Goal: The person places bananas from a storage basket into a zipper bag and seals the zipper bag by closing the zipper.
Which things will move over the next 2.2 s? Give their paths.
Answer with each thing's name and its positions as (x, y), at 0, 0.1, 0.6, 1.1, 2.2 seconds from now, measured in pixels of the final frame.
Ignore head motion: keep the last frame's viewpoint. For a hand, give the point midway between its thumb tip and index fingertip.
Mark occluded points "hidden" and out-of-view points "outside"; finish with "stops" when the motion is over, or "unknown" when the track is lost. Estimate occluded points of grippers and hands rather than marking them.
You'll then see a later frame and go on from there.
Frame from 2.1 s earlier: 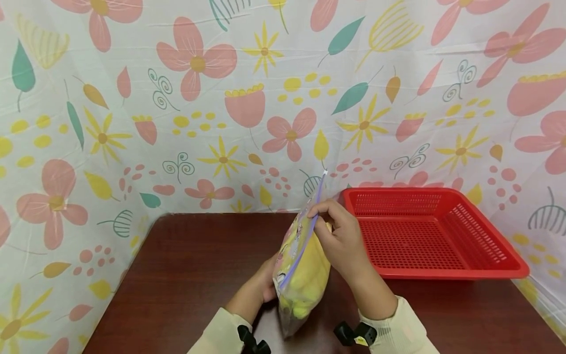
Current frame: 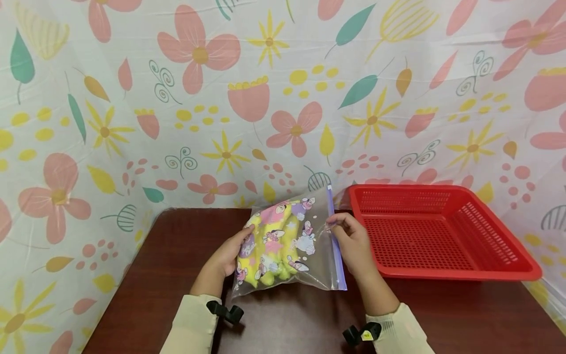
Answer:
right hand: (340, 222) (338, 223) (335, 228) (333, 235) unknown

